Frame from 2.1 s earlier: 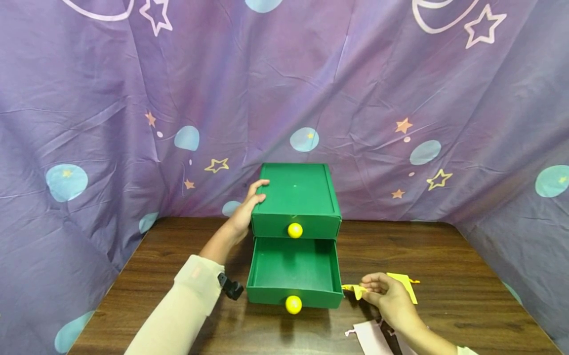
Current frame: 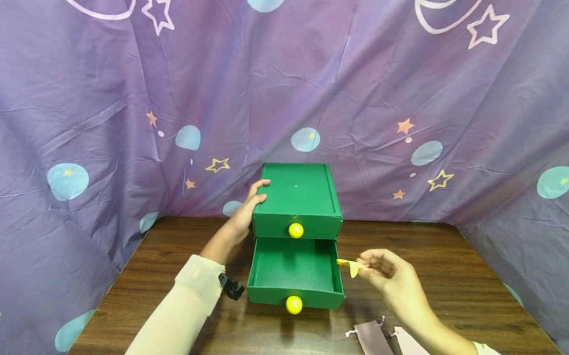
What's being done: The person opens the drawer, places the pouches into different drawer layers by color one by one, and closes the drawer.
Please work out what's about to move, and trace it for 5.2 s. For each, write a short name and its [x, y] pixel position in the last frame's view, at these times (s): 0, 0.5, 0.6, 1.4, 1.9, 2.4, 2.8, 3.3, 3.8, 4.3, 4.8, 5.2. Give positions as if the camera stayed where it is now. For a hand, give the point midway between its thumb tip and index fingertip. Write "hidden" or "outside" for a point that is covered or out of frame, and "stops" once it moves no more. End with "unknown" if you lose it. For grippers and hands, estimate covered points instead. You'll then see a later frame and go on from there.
yellow drawstring pouch: [355, 267] [337, 266] [333, 266] [315, 264] [301, 265] [287, 264] [280, 267] [282, 273] stops
right hand: [364, 262] [348, 262] [344, 262] [326, 258] [313, 257] [298, 258] [290, 258] [291, 258] [292, 255] [299, 255] [309, 254] [320, 253]

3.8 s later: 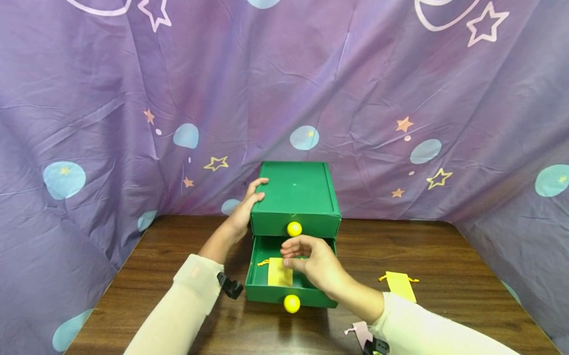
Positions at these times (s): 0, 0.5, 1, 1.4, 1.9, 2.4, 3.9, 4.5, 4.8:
right hand: [291, 254] [298, 254] [308, 253] [319, 252] [330, 253] [342, 255] [380, 260] [390, 262] [395, 263]

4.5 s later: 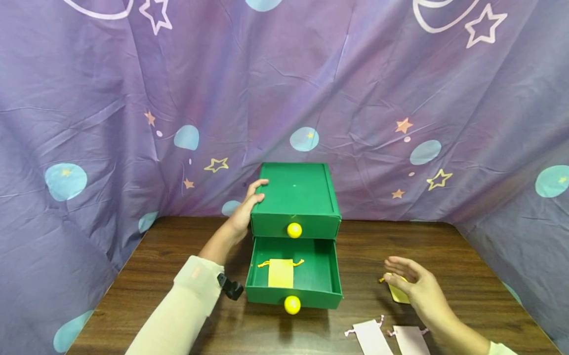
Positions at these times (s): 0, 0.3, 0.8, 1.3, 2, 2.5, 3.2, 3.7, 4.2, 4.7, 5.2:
yellow drawstring pouch: [399, 291] [399, 291] [399, 291] [398, 287] [394, 289] [394, 291] [394, 283] [389, 282] [383, 281] [376, 279] [367, 276]
right hand: [391, 263] [395, 264] [402, 268] [400, 278] [399, 283] [399, 283] [396, 274] [392, 272] [386, 270] [380, 270] [372, 266]

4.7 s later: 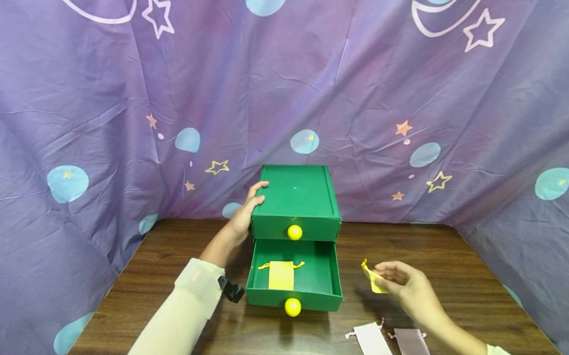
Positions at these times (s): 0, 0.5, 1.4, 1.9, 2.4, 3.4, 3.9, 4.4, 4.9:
yellow drawstring pouch: [376, 281] [368, 277] [341, 270] [326, 271] [314, 271] [310, 279] stops
right hand: [380, 272] [372, 268] [347, 261] [332, 261] [319, 263] [320, 269] [315, 285] [310, 308] [310, 314]

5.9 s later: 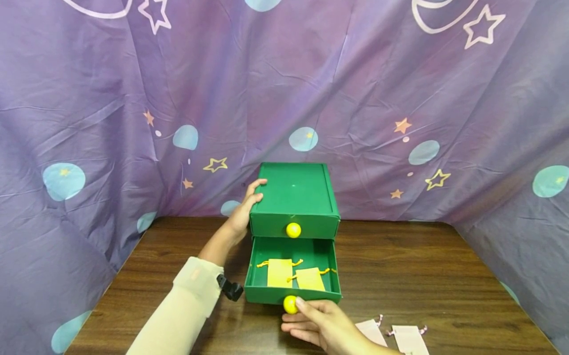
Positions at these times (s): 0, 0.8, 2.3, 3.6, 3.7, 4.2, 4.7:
green drawer with yellow knob: [293, 278] [293, 278] [293, 270] [294, 263] [294, 262] [293, 258] [293, 255]
right hand: [299, 300] [297, 301] [297, 287] [297, 275] [297, 274] [297, 267] [297, 260]

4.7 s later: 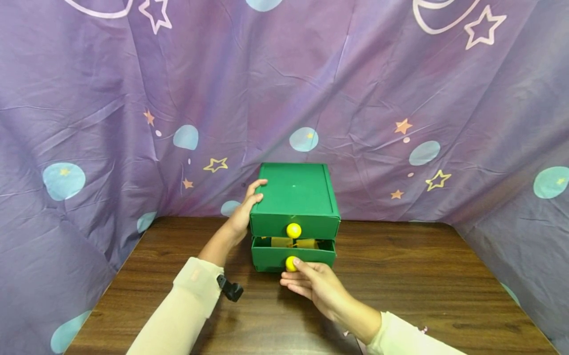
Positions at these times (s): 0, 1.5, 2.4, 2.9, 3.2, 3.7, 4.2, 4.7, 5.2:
right hand: [297, 260] [301, 249] [308, 258] [304, 267] [302, 267] [300, 267] stops

